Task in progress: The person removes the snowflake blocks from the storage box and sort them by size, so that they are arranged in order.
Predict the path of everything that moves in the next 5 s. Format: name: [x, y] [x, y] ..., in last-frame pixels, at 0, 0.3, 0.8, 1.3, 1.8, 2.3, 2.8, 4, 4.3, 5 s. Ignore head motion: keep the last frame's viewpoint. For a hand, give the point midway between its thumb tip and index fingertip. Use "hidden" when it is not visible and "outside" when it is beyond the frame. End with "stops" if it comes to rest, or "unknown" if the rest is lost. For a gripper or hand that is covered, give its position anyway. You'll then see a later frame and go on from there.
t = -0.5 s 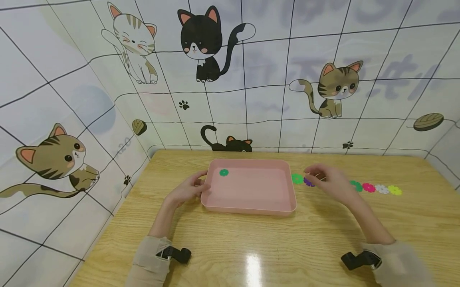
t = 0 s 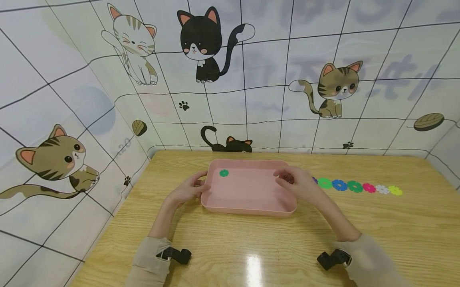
small teal-green snowflake block: [224, 173] [224, 173] [224, 173] [224, 173] [224, 173] [223, 177] [224, 178] [255, 166] [273, 165] [316, 162]
right hand: [279, 180] [264, 181] [244, 181] [233, 176] [226, 173] [225, 175] [226, 177] [258, 168] [277, 165] [319, 163]

